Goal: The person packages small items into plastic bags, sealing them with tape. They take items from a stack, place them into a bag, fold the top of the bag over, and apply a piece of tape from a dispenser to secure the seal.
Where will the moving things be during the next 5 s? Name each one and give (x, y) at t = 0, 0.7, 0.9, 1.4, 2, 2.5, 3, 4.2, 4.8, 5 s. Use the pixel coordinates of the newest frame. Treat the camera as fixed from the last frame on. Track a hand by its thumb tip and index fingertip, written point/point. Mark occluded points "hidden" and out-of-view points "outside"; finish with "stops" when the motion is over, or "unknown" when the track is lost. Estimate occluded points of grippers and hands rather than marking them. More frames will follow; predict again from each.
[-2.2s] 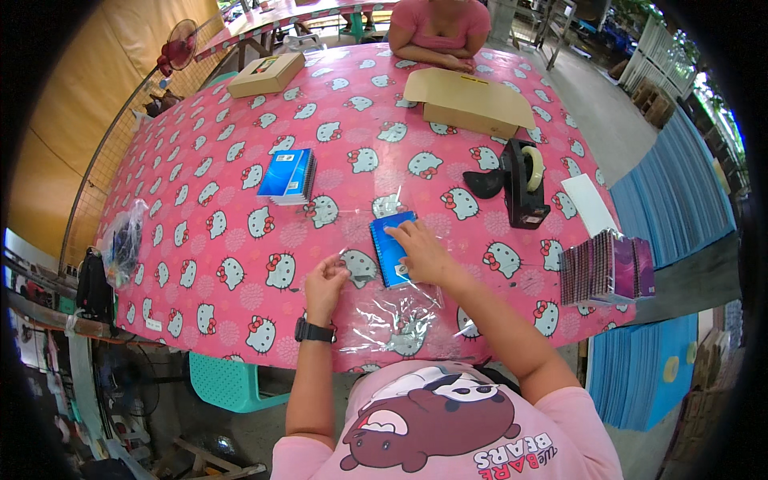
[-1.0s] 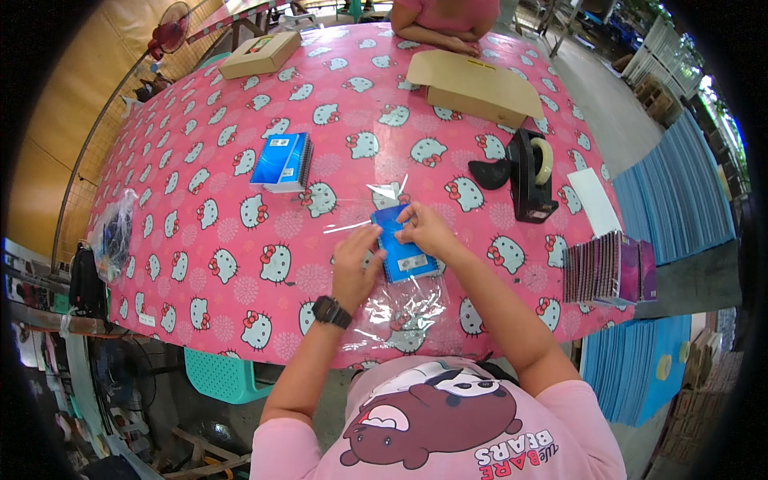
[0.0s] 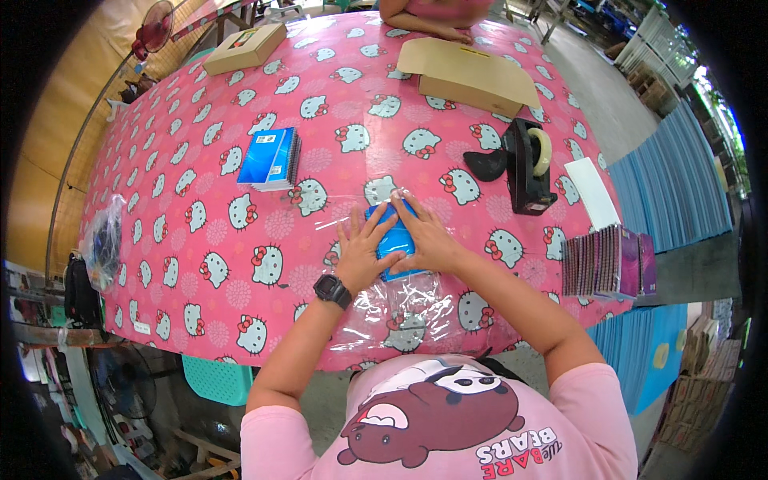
stack of blue spiral notebooks: (396, 240) (406, 235) (402, 237) (408, 240) (399, 242) (410, 251) (410, 266) (405, 263) (404, 263) (407, 254)
clear plastic wrapper: (396, 242) (406, 235) (402, 237) (408, 244) (399, 245) (410, 247) (408, 263) (403, 263) (404, 261) (407, 252)
piece of clear tape: hidden hidden (545, 178) (401, 211) hidden hidden hidden hidden hidden hidden
left hand: (401, 256)/(395, 216) (406, 250)/(397, 206) (409, 251)/(397, 208) (410, 254)/(398, 208) (365, 271)/(365, 238) (416, 284)/(388, 234) (382, 289)/(375, 277) (373, 297)/(382, 270) (384, 307)/(410, 266) (386, 305)/(412, 267)
right hand: (393, 270)/(394, 197) (543, 176)/(558, 169) (546, 186)/(559, 174) (397, 226)/(414, 205) (437, 269)/(428, 231) (427, 275)/(428, 227) (428, 260)/(427, 221) (420, 272)/(411, 237) (416, 273)/(420, 210) (416, 265)/(420, 196)

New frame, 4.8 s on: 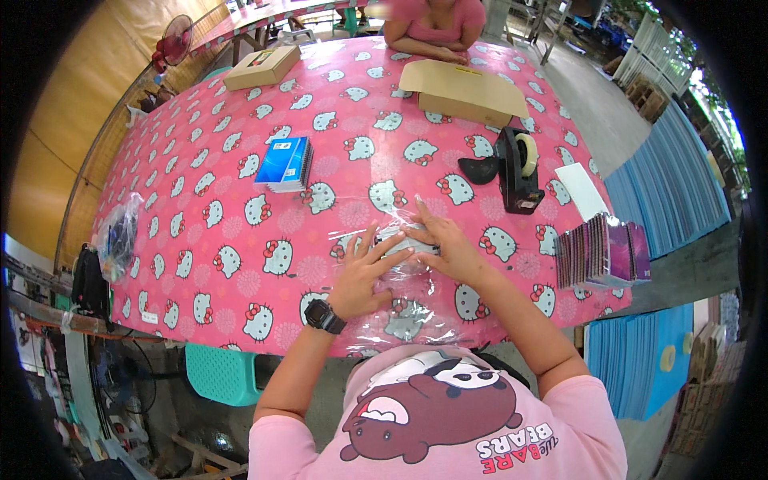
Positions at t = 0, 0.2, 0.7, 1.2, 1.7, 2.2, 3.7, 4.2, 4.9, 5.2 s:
piece of clear tape: hidden hidden hidden (487, 205) (433, 225) hidden hidden hidden hidden hidden
left hand: (384, 291)/(407, 251) (386, 291)/(409, 253) (387, 294)/(407, 253) (386, 295)/(408, 252) (390, 296)/(411, 250) (399, 274)/(403, 246) (388, 241)/(352, 210) (431, 281)/(417, 241) (422, 287)/(407, 246) (423, 286)/(413, 244)
right hand: (414, 260)/(415, 200) (413, 253)/(417, 193) (532, 177)/(544, 171) (487, 200)/(490, 197) (439, 239)/(447, 204) (446, 211)/(458, 189) (403, 248)/(409, 220) (404, 231)/(394, 213) (531, 184)/(541, 175) (516, 191)/(516, 192)

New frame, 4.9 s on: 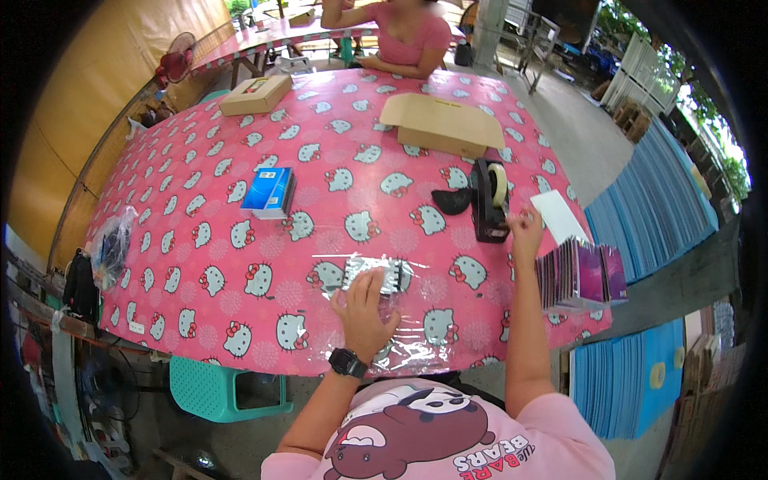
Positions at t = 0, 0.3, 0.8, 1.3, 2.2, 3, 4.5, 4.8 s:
clear plastic wrapper: (376, 274) (382, 273) (385, 272) (379, 274) (381, 273) (385, 265) (385, 270) (391, 278)
piece of clear tape: hidden hidden (510, 235) (500, 251) (371, 244) hidden hidden hidden
left hand: (395, 312)/(381, 272) (397, 311)/(387, 270) (396, 311)/(390, 268) (392, 311)/(384, 269) (403, 305)/(398, 257) (390, 283)/(382, 227) (377, 263)/(370, 231) (385, 306)/(387, 290)
right hand: (509, 215)/(521, 206) (495, 222)/(496, 223) (507, 239)/(518, 242) (499, 245)/(507, 247) (381, 272)/(372, 232) (427, 248)/(431, 231) (407, 239)/(406, 216) (424, 278)/(420, 254)

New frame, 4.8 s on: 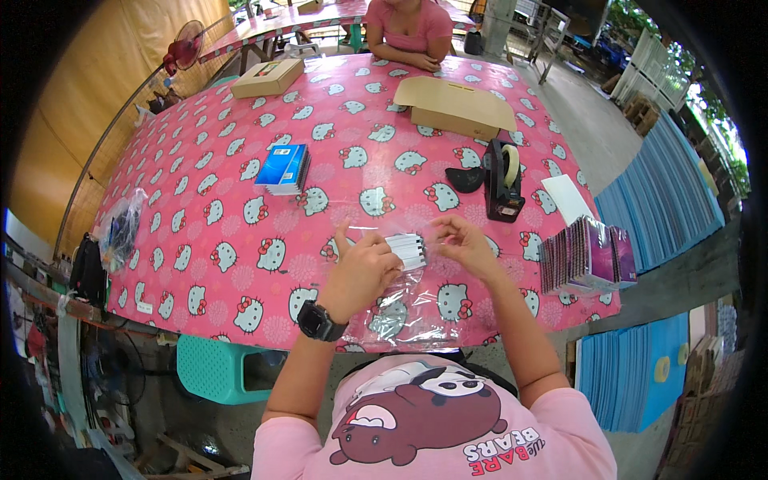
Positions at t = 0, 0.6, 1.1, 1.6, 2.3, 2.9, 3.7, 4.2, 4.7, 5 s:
left hand: (396, 277)/(398, 260) (363, 296)/(379, 263) (378, 295)/(402, 259) (380, 299)/(398, 259) (382, 301)/(400, 259) (388, 287)/(388, 250) (381, 231)/(379, 215) (389, 251)/(383, 224) (397, 275)/(398, 249) (394, 264)/(382, 235)
right hand: (434, 250)/(430, 227) (405, 272)/(398, 233) (404, 267)/(409, 206) (515, 187)/(529, 183) (422, 217)/(427, 209) (429, 267)/(427, 228) (405, 238)/(403, 211) (408, 266)/(398, 215) (407, 275)/(404, 255) (404, 263)/(410, 239)

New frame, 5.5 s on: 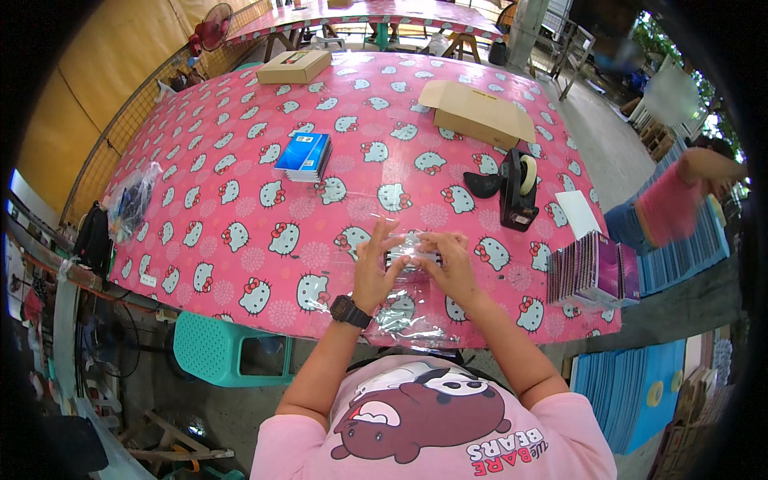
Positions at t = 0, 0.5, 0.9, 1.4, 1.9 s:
left hand: (406, 258)/(377, 215) (408, 243)/(367, 198) (413, 274)/(397, 236) (423, 292)/(425, 252) (422, 294)/(421, 249)
right hand: (415, 261)/(421, 234) (412, 253)/(422, 215) (410, 239)/(416, 216) (537, 200)/(551, 198) (516, 225)/(523, 223)

